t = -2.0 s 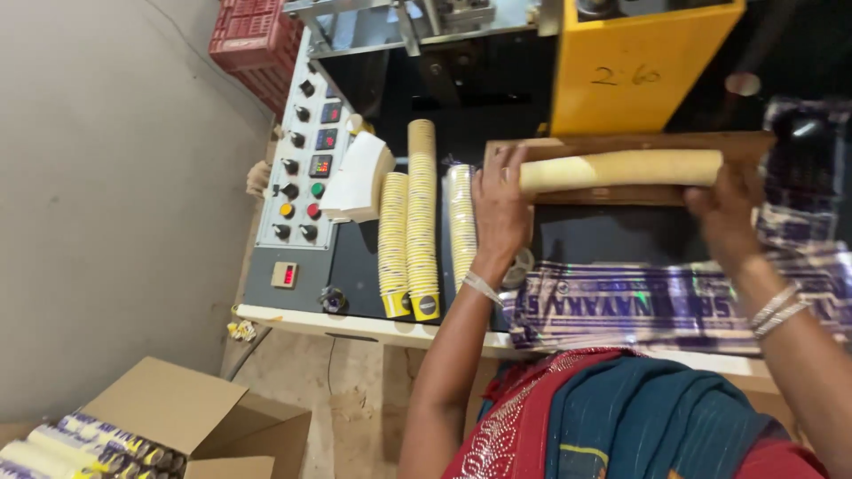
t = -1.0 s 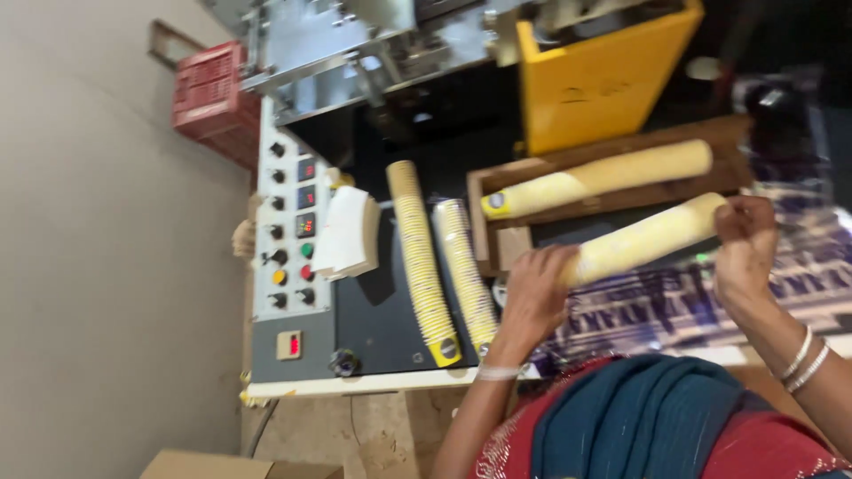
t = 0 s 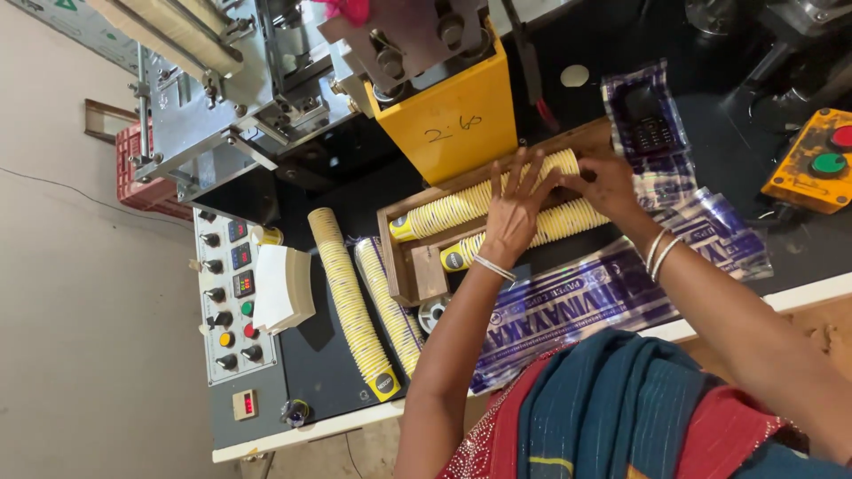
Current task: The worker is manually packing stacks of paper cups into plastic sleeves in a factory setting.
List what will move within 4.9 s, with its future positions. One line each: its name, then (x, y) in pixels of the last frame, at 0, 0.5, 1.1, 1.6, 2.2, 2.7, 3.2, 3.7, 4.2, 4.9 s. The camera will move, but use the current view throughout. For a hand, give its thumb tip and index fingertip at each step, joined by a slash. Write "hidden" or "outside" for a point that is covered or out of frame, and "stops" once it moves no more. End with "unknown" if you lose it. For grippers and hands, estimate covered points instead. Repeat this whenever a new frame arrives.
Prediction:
purple printed plastic sleeve: (612, 290) (612, 290) (609, 288) (606, 286) (604, 286) (602, 284) (599, 281) (592, 287) (588, 289) (587, 294)
left hand: (521, 202)/(554, 162) (547, 252)/(548, 228) (560, 324)/(569, 282) (609, 323)/(615, 295) (585, 303)/(573, 272) (564, 276)/(560, 275) (608, 261)/(602, 253) (601, 260)/(589, 251) (592, 270)/(579, 260) (580, 272)/(566, 258)
right hand: (562, 176)/(570, 164) (596, 211)/(602, 199) (701, 280)/(702, 265) (686, 280)/(687, 274) (661, 275)/(666, 263) (640, 283)/(645, 277) (634, 276)/(667, 239) (621, 272)/(620, 270) (610, 273)/(613, 273) (592, 280)/(608, 291)

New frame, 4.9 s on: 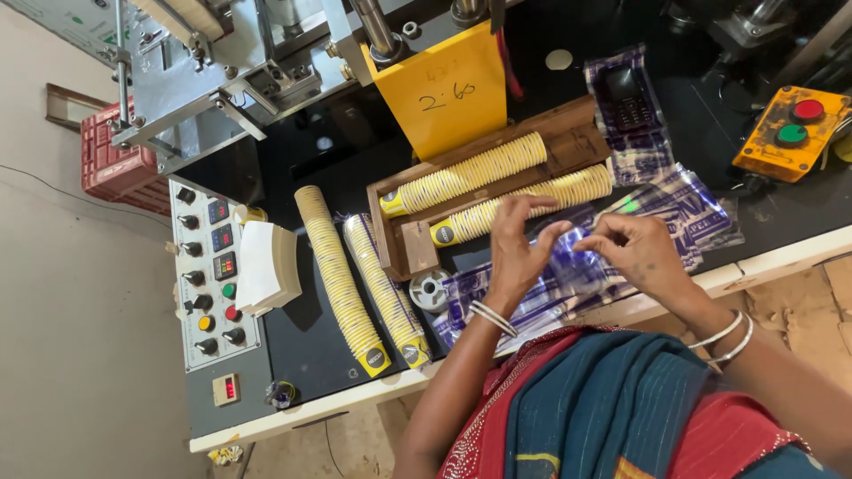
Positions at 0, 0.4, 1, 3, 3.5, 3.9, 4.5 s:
stack of yellow paper cups: hidden hidden hidden hidden (564, 207) (546, 206) (546, 206)
purple printed plastic sleeve: (572, 263) (574, 268) (574, 256) (517, 249) (380, 263) (225, 307) (360, 216)
left hand: (570, 225)/(557, 213) (563, 237)/(559, 230) (552, 242)/(546, 242) (442, 237)/(442, 241) (303, 228)/(309, 228) (315, 212)/(317, 205) (339, 187)/(334, 172)
right hand: (581, 238)/(595, 249) (578, 237)/(589, 239) (569, 218)/(569, 207) (758, 110)/(760, 93) (521, 265)/(518, 249) (529, 298)/(510, 270) (531, 242)/(525, 219)

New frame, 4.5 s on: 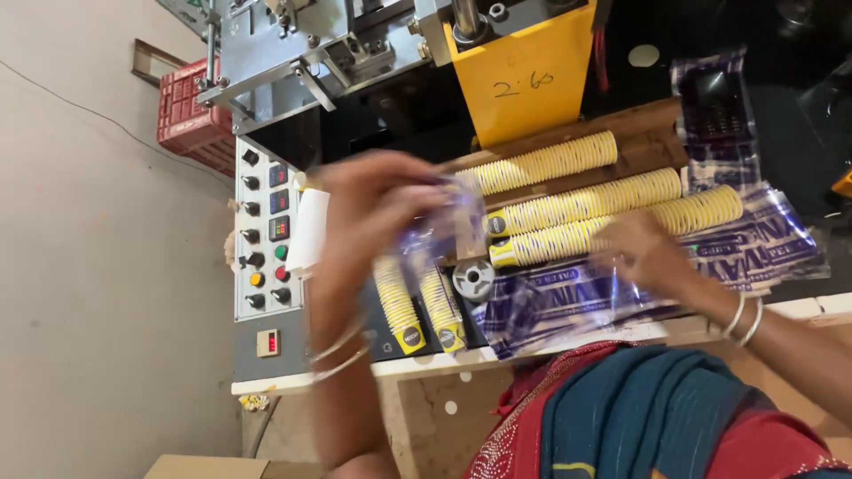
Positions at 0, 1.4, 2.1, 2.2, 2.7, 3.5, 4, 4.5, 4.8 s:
stack of yellow paper cups: (527, 166) (571, 192) (590, 267) (592, 271) (618, 276) (669, 221) (786, 401) (755, 299) (743, 284)
purple printed plastic sleeve: (439, 226) (458, 241) (488, 267) (509, 239) (570, 170) (664, 219) (761, 370) (749, 284) (735, 261)
left hand: (423, 194)/(419, 178) (472, 182)/(470, 187) (503, 165)/(509, 157) (520, 144)/(521, 139) (619, 210)/(618, 202) (776, 320)/(791, 304) (722, 284)/(795, 215) (622, 204)/(634, 212) (658, 195)/(660, 174)
right hand: (595, 261)/(590, 236) (621, 207)/(599, 205) (583, 209)/(540, 212) (573, 215)/(545, 200) (615, 185)/(614, 166) (733, 282)/(694, 250) outside unknown

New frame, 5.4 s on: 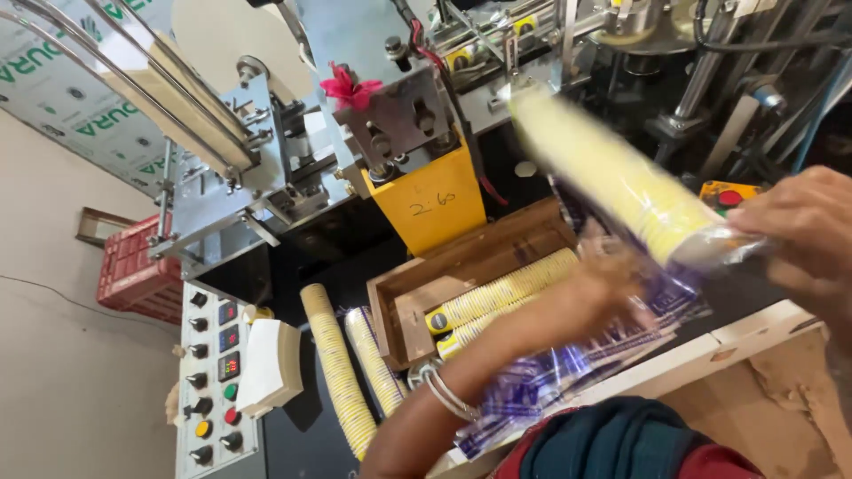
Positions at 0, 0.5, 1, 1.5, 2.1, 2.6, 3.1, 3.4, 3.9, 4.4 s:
stack of yellow paper cups: (619, 180) (583, 280) (576, 306) (549, 343) (463, 333) (361, 375) stops
stack of yellow paper cups: (338, 374) (338, 374) (338, 374) (338, 374) (338, 374) (338, 374) (294, 367) (326, 296) (464, 232) (472, 250)
purple printed plastic sleeve: (619, 180) (583, 280) (576, 306) (549, 343) (463, 333) (361, 375) stops
left hand: (650, 315)/(637, 319) (599, 252)/(619, 242) (585, 268)/(581, 258) (534, 288)/(518, 262) (482, 402)/(431, 349) (358, 383)/(339, 367) (402, 419)/(359, 418) (372, 403)/(349, 369) (448, 278)/(444, 248) (494, 265)/(523, 234)
right hand: (737, 238)/(727, 213) (664, 233)/(652, 228) (625, 269)/(612, 251) (553, 335)/(549, 279) (505, 254)/(514, 275) (385, 322)/(379, 315) (328, 284)/(319, 264) (444, 218)/(436, 203) (578, 212)/(585, 195) (534, 257)/(524, 224)

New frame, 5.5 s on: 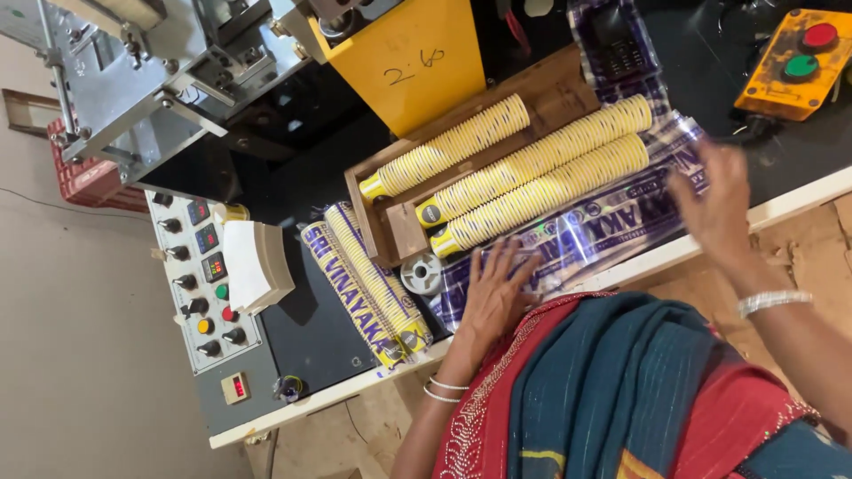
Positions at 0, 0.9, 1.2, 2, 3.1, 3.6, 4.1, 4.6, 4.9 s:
stack of yellow paper cups: (446, 149) (446, 149) (446, 149) (446, 149) (446, 149) (446, 149) (528, 204) (543, 255) (522, 265)
purple printed plastic sleeve: (575, 233) (602, 239) (609, 231) (601, 238) (577, 262) (455, 244) (470, 222) (464, 244) (438, 239)
left hand: (537, 293)/(540, 254) (603, 210)/(611, 205) (607, 196)/(612, 185) (595, 202)/(593, 190) (576, 242)/(579, 236) (416, 207)/(412, 213) (427, 180)/(427, 185) (416, 152)/(417, 155) (400, 155)/(400, 155)
right hand: (663, 182)/(685, 154) (640, 243)/(642, 230) (649, 217)/(676, 236) (622, 222)/(651, 227) (604, 217)/(600, 206) (557, 188)/(559, 186) (554, 190)/(525, 198) (516, 182)/(478, 201) (487, 202)/(456, 217)

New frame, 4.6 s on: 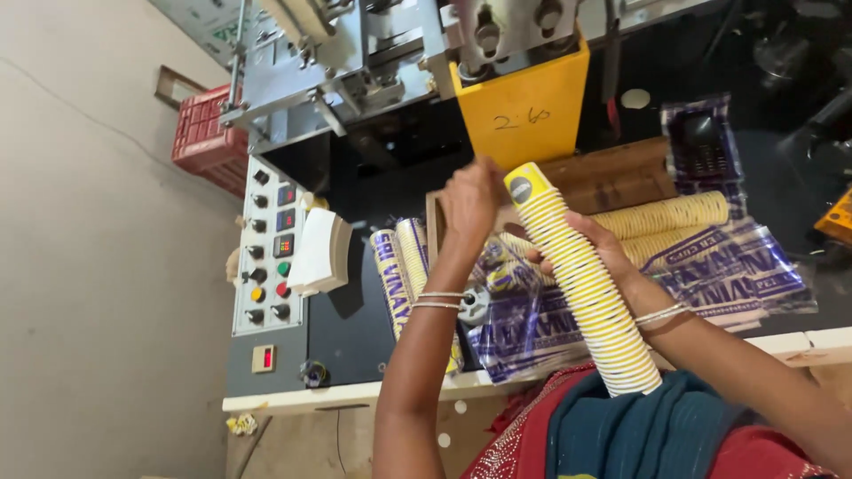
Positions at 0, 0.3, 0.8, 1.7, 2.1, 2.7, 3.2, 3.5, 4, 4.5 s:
stack of yellow paper cups: (582, 279) (560, 283) (574, 283) (335, 135) (522, 207) (631, 344) (644, 259) (774, 341) outside (809, 252)
purple printed plastic sleeve: (506, 266) (486, 252) (529, 212) (309, 159) (510, 226) (630, 318) (642, 244) (761, 337) outside (790, 251)
left hand: (488, 173)/(487, 176) (478, 168)/(477, 169) (567, 265)/(564, 257) (173, 134)/(152, 78) (507, 157)/(506, 159) (564, 226)/(564, 212) (569, 176)/(587, 158) (679, 349)/(680, 347) (687, 132)/(724, 168) (684, 94)/(718, 80)
right hand: (571, 213)/(532, 224) (542, 224)/(510, 232) (575, 236)/(567, 237) (574, 337)/(553, 305) (571, 278)/(567, 196) (749, 233)/(671, 235) (727, 228)/(693, 190) (744, 267)/(745, 244) (825, 126)/(833, 121) (786, 104)/(773, 89)

